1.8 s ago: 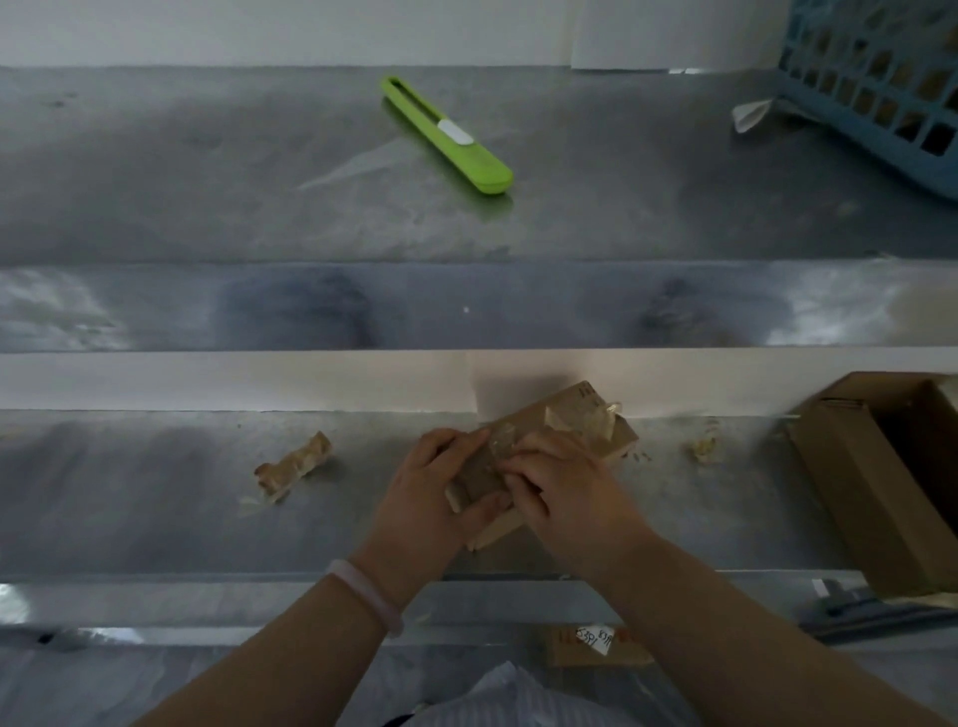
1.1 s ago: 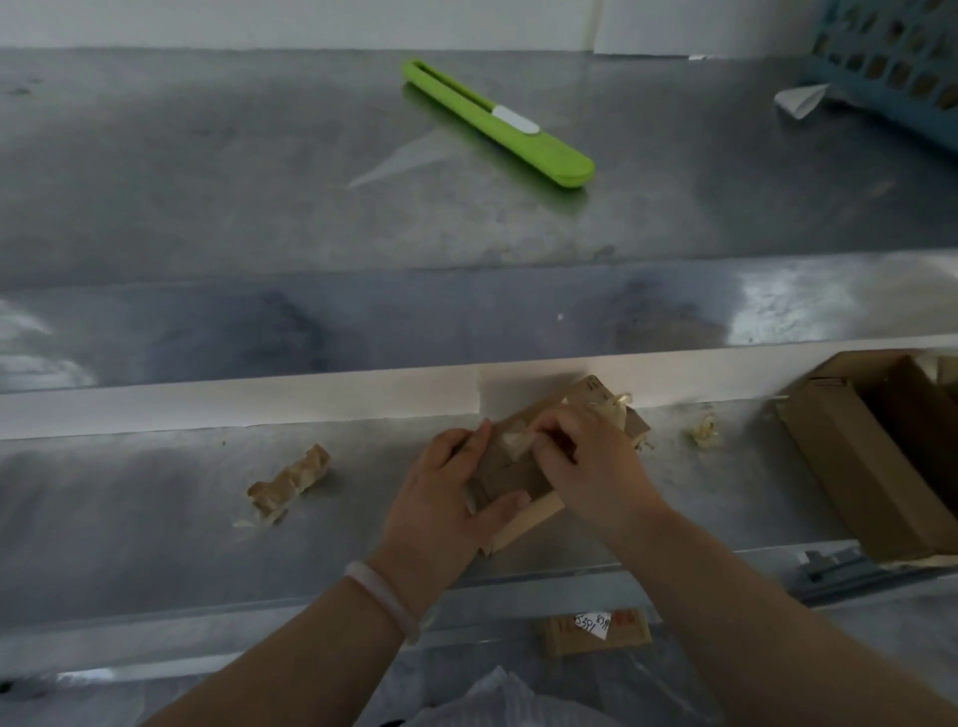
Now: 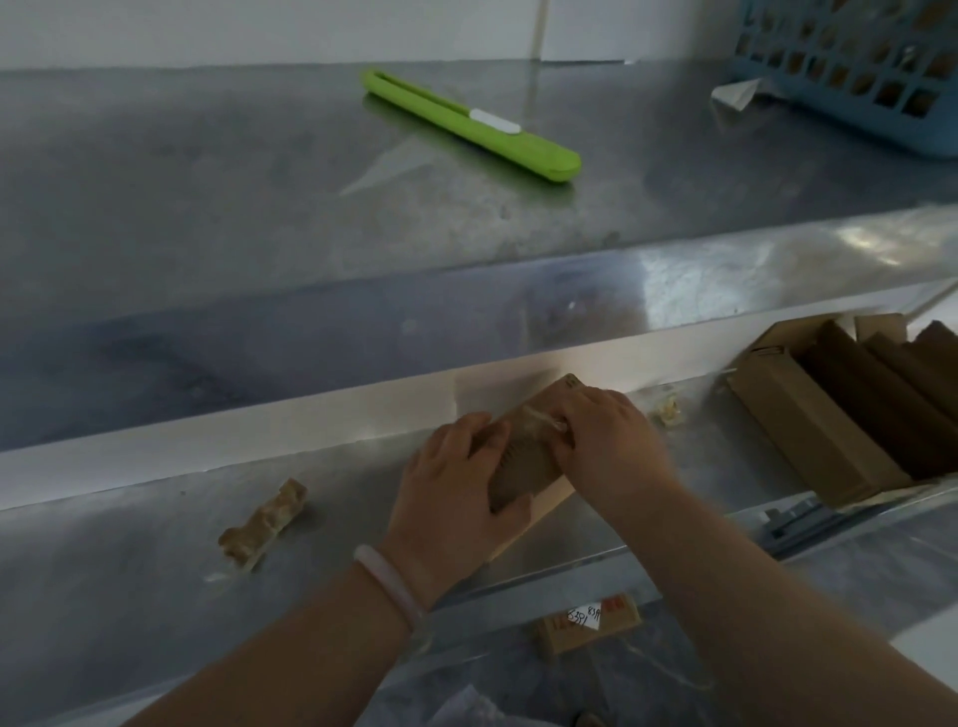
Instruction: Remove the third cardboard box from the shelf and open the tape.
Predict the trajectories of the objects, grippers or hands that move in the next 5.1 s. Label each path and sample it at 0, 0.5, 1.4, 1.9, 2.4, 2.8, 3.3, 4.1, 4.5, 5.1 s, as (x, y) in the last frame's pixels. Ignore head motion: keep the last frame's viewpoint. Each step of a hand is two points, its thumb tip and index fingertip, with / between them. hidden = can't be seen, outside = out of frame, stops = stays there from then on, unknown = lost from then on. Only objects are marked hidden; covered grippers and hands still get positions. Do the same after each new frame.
small cardboard box with white and blue label: (527, 465) (536, 474) (550, 475) (549, 484) (553, 484) (553, 483) (557, 488) (557, 486) (564, 481) (556, 485)
crumpled strip of clear tape: (548, 421) (588, 403) (595, 419) (610, 427) (599, 414) (621, 409) (618, 442) (608, 460) (668, 421) (680, 415)
left hand: (531, 495)/(504, 424) (521, 520)/(508, 435) (557, 493)/(529, 428) (551, 497)/(526, 431) (550, 497)/(527, 433) (550, 501)/(529, 433) (549, 504)/(531, 437) (550, 501)/(532, 435) (558, 502)/(524, 423) (531, 482)/(470, 430)
right hand: (552, 435)/(557, 422) (599, 393)/(605, 402) (605, 411)/(603, 413) (631, 430)/(617, 417) (599, 420)/(600, 391) (609, 407)/(631, 413) (629, 435)/(608, 423) (612, 479)/(621, 460) (679, 412)/(671, 400) (697, 384)/(686, 374)

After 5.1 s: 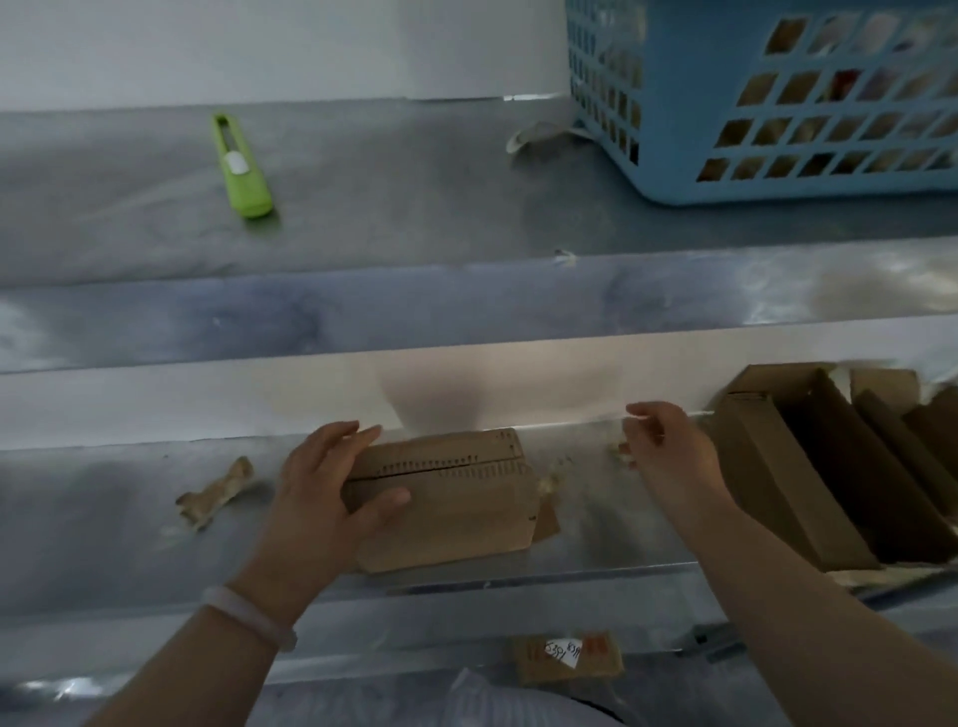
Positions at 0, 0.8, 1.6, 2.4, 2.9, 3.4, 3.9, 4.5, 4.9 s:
small cardboard box with white and blue label: (442, 499) (424, 508) (409, 510) (401, 486) (409, 512) (405, 511) (408, 507) (396, 519) (400, 529)
crumpled strip of clear tape: (624, 451) hidden (589, 446) stops
left hand: (404, 490)/(375, 434) (345, 508)/(327, 486) (338, 490)/(346, 501) (374, 506)/(356, 444) (320, 579)/(382, 528) (390, 576)/(380, 529) (382, 581)/(377, 512) (378, 565)/(362, 509) (345, 566)/(325, 531)
right hand: (629, 420)/(624, 409) (576, 500)/(578, 473) (528, 464)/(506, 478) (458, 480)/(488, 415) (528, 454)/(504, 474) (478, 521)/(508, 465) (473, 482)/(497, 422) (441, 545)/(485, 491) (490, 549)/(513, 509)

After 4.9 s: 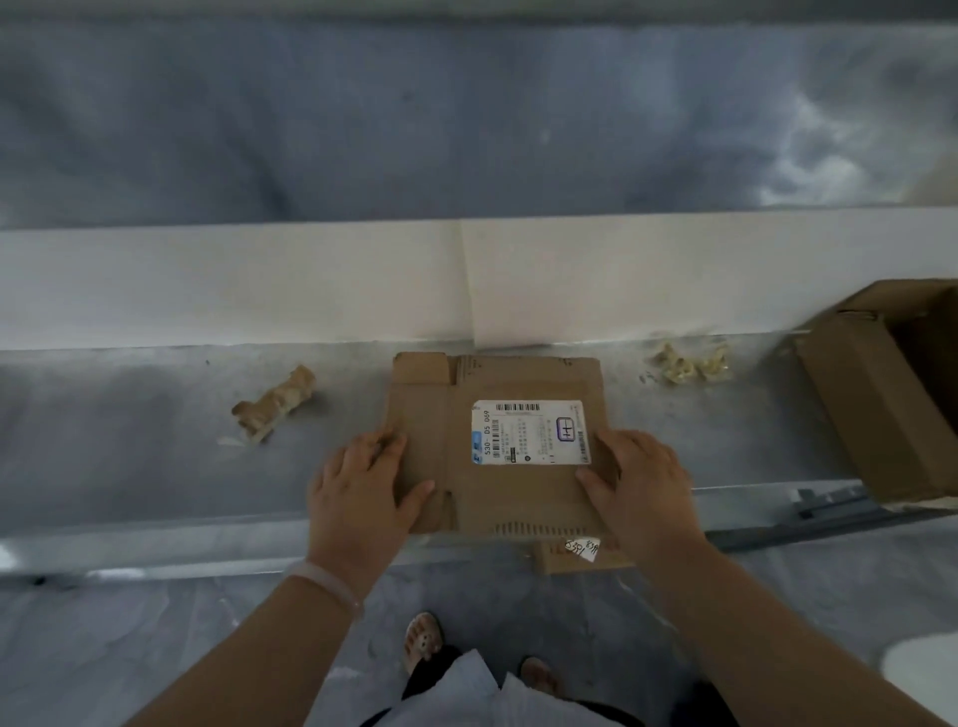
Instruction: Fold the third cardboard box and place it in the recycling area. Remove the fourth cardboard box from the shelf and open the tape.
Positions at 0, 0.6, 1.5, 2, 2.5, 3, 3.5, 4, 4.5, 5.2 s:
small cardboard box with white and blue label: (497, 447) (460, 533) outside outside outside outside outside hidden hidden hidden
left hand: (431, 480)/(398, 445) (368, 577)/(327, 562) outside outside outside outside outside outside outside/(665, 673) (948, 528)/(941, 443)
right hand: (581, 467)/(598, 428) (561, 510)/(572, 503) outside outside outside outside outside outside outside outside

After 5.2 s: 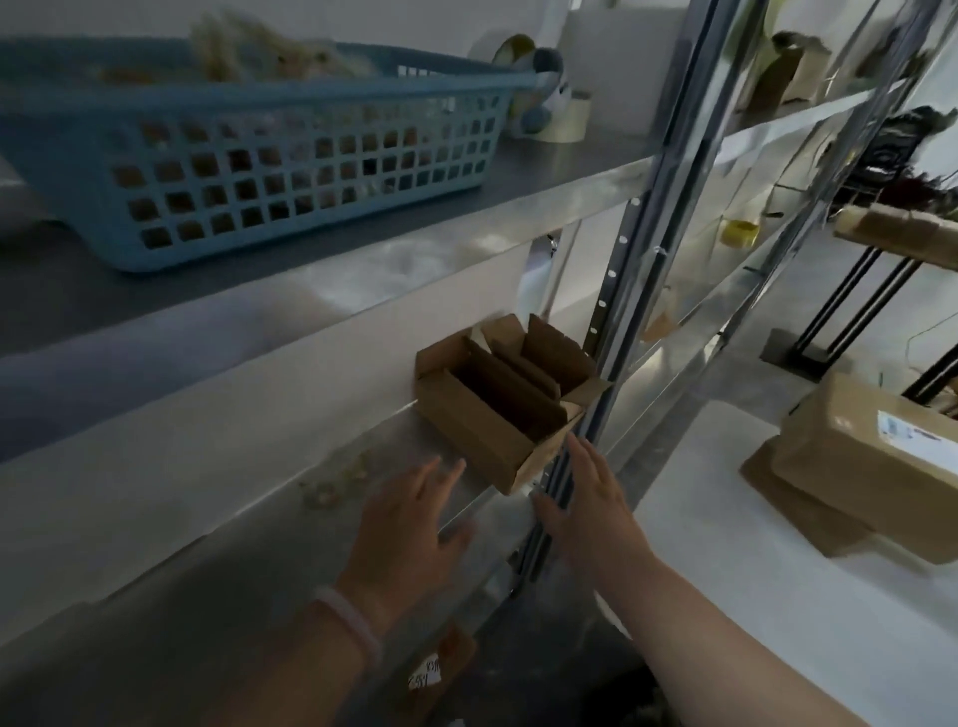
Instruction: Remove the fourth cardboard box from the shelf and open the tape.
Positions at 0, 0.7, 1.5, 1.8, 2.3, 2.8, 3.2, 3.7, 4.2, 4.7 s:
cardboard box with barcode labels and red sticker: (486, 408) (478, 421) (385, 453) (274, 547) (195, 647) (205, 630) (129, 604) (166, 622) (211, 611) (218, 611)
left hand: (476, 513)/(462, 453) (523, 444)/(479, 431) (198, 510)/(207, 488) (83, 606)/(161, 581) outside outside outside outside outside outside
right hand: (532, 490)/(570, 429) (549, 425)/(541, 423) (466, 485)/(438, 395) (385, 555)/(319, 476) (232, 683)/(205, 655) (165, 698)/(142, 642) (115, 647)/(101, 589) (139, 682)/(118, 628) (181, 670)/(165, 622) (184, 672)/(163, 623)

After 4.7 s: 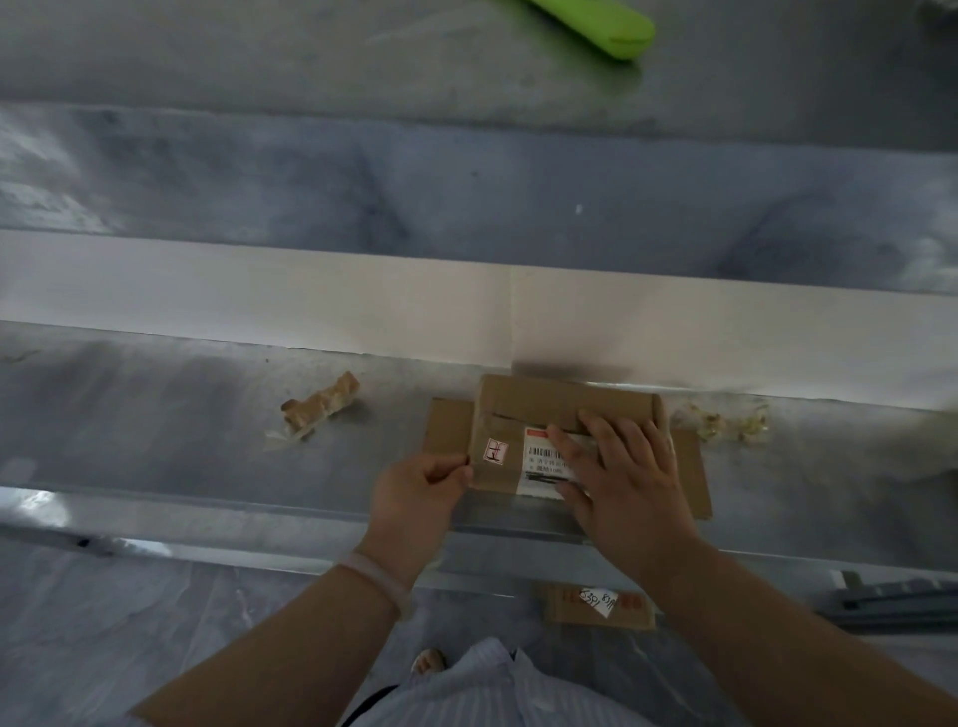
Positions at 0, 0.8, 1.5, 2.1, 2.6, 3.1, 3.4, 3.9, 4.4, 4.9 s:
left hand: (469, 466)/(471, 457) (470, 467)/(472, 482) (466, 452)/(467, 465) (479, 460)/(478, 448) (461, 405)/(459, 415) (474, 422)/(474, 401) (477, 449)/(486, 420) (461, 422)/(467, 429) (471, 411)/(478, 409) (465, 422)/(471, 402)

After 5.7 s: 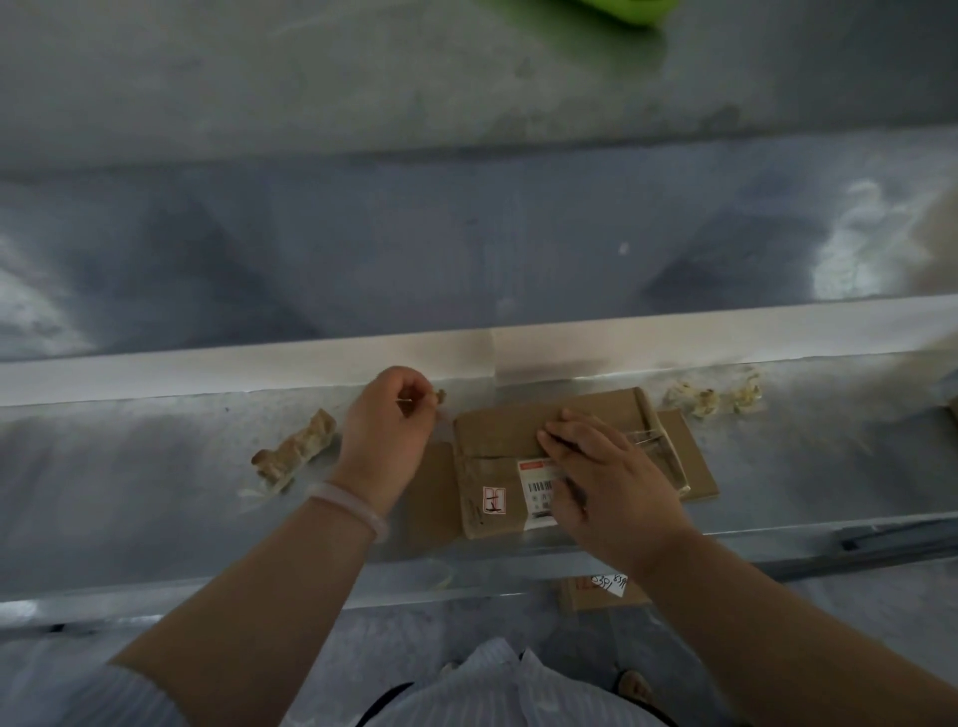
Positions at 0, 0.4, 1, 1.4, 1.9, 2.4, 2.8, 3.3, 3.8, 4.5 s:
left hand: (427, 395)/(431, 394) (452, 425)/(459, 411) (428, 412)/(430, 408) (402, 401)/(398, 396) (410, 411)/(413, 363) (591, 473)/(574, 424) (593, 475)/(577, 422) (632, 468)/(588, 409) stops
right hand: (556, 478)/(545, 438) (555, 479)/(547, 438) (555, 478)/(544, 437) (554, 478)/(544, 437) (560, 477)/(556, 432) (668, 477)/(646, 464) (678, 482)/(672, 478) (677, 488)/(686, 502) (693, 495)/(694, 496) (680, 492)/(683, 502)

